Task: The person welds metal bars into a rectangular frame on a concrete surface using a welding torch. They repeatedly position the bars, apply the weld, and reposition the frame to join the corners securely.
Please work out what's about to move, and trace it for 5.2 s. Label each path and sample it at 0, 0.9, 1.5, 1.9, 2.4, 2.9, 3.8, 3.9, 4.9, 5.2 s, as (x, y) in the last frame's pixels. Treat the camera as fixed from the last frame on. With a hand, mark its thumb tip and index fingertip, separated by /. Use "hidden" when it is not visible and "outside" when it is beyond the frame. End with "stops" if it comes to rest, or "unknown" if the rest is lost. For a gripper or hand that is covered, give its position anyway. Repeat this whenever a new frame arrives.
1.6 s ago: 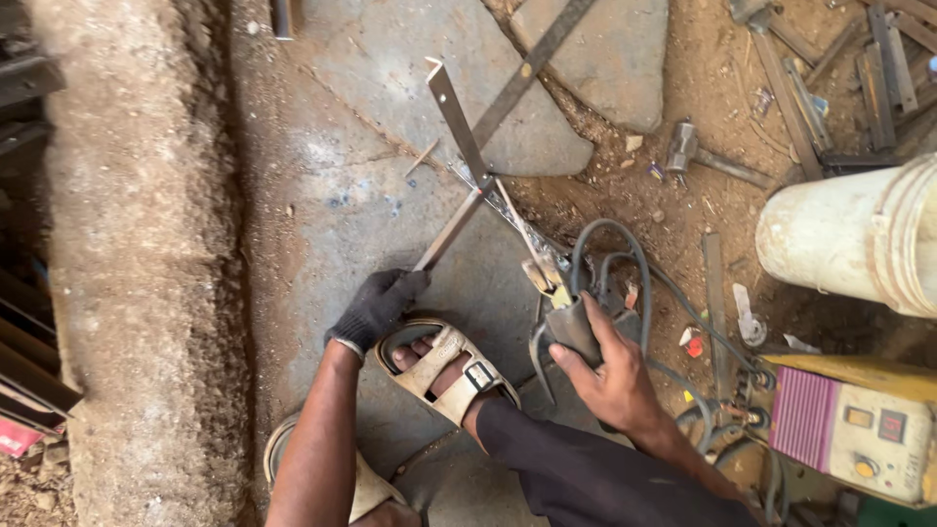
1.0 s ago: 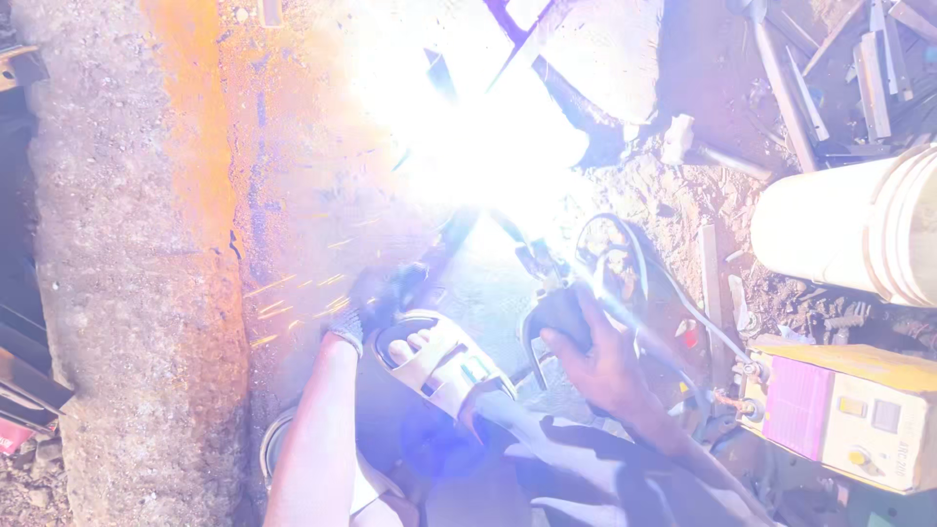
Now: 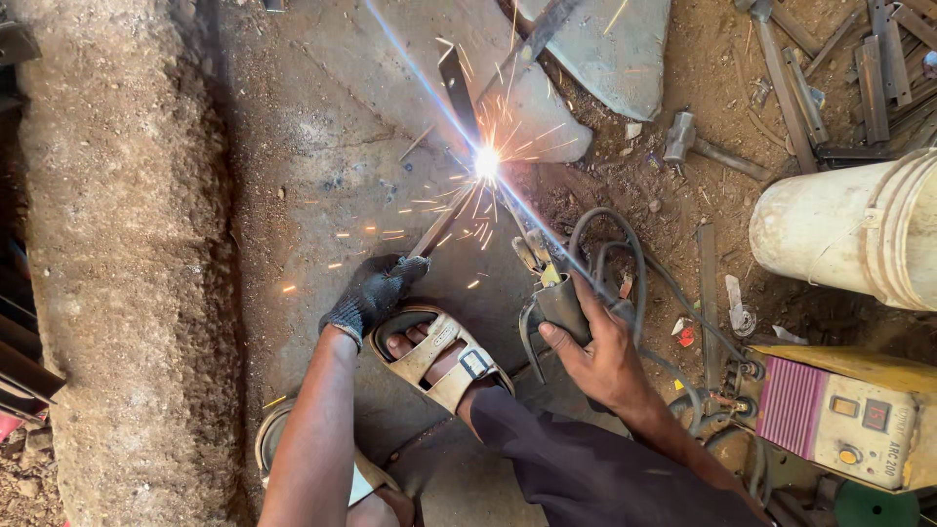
welding electrode holder with rod: (558, 302) (556, 302) (559, 298) (563, 299) (566, 297) (570, 295) (576, 298) (576, 294) (615, 293) (617, 275)
L-shaped angle iron bracket: (477, 176) (474, 179) (471, 180) (474, 181) (476, 180) (476, 180) (479, 176) (480, 174) (481, 185) (407, 94)
left hand: (423, 265)/(421, 274) (424, 267)/(419, 281) (422, 265)/(420, 270) (424, 269)/(420, 281) (427, 269)/(424, 277) (431, 269)/(428, 276) (429, 266)/(421, 281) (429, 264)/(423, 280) (429, 268)/(422, 275) (379, 214)/(359, 220)
right hand: (547, 328)/(574, 267) (543, 329)/(571, 272) (547, 324)/(571, 268) (548, 323)/(570, 270) (550, 323)/(571, 263) (556, 319)/(578, 263) (562, 321)/(586, 263) (562, 321)/(587, 267) (599, 313)/(616, 271) (595, 288)/(616, 256)

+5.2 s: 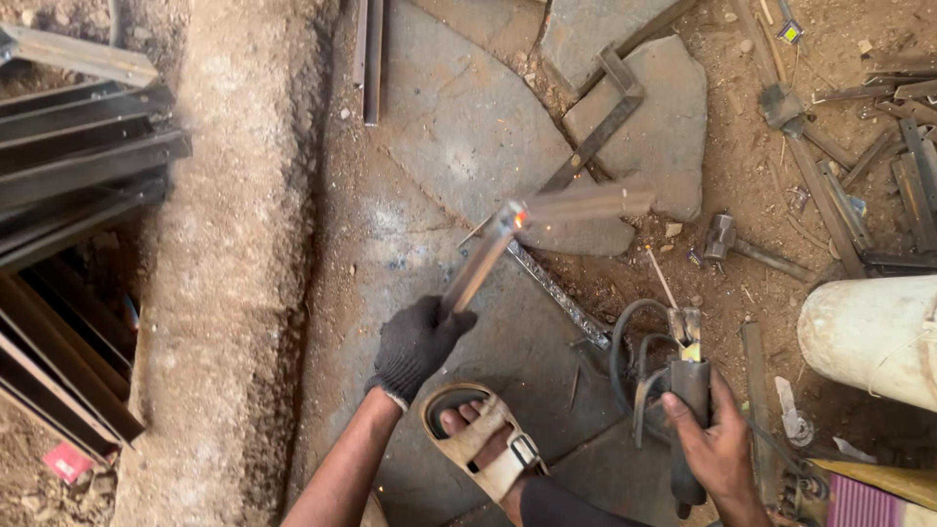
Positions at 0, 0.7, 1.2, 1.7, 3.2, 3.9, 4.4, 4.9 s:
welding electrode holder with rod: (690, 384) (686, 373) (683, 381) (711, 403) (708, 404) (686, 415) (682, 408) (621, 408)
L-shaped angle iron bracket: (509, 224) (375, 8) (448, 189) stops
L-shaped angle iron bracket: hidden hidden hidden hidden (215, 195) (421, 289) (404, 287) (404, 294)
left hand: (469, 314)/(449, 318) (393, 103)/(372, 101) (374, 93)/(343, 75) (154, 284)/(68, 266) (278, 362)/(273, 370) (422, 386)/(402, 379) (411, 386)/(387, 383) (411, 395)/(386, 383)
right hand: (668, 395)/(686, 364) (669, 390)/(696, 350) (663, 396)/(695, 356) (683, 423)/(698, 389) (698, 424)/(718, 374) (675, 435)/(695, 383) (671, 433)/(689, 380) (617, 434)/(623, 379)

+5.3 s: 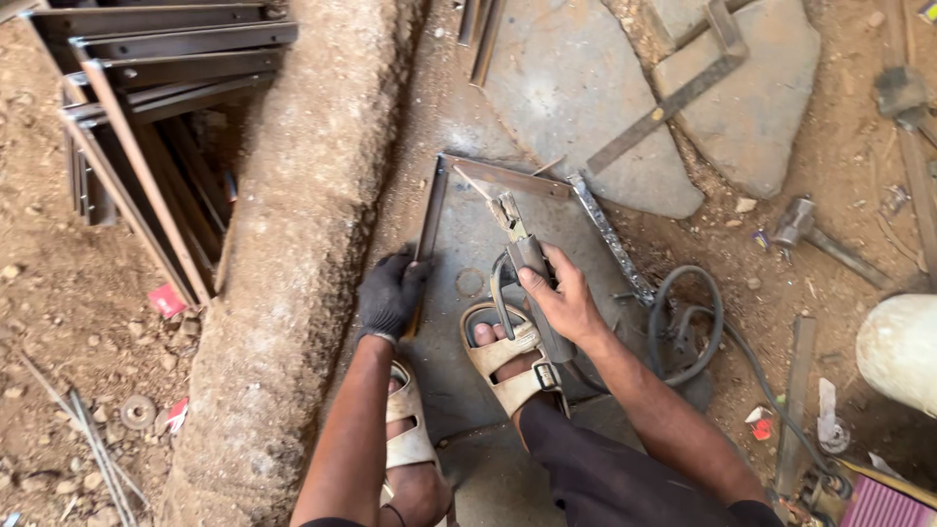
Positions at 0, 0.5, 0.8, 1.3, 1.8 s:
welding electrode holder with rod: (529, 261) (511, 256) (509, 255) (510, 261) (516, 274)
right hand: (523, 271)/(528, 245) (505, 265)/(506, 243) (504, 269)/(504, 248) (506, 274)/(509, 250) (509, 291)/(520, 257)

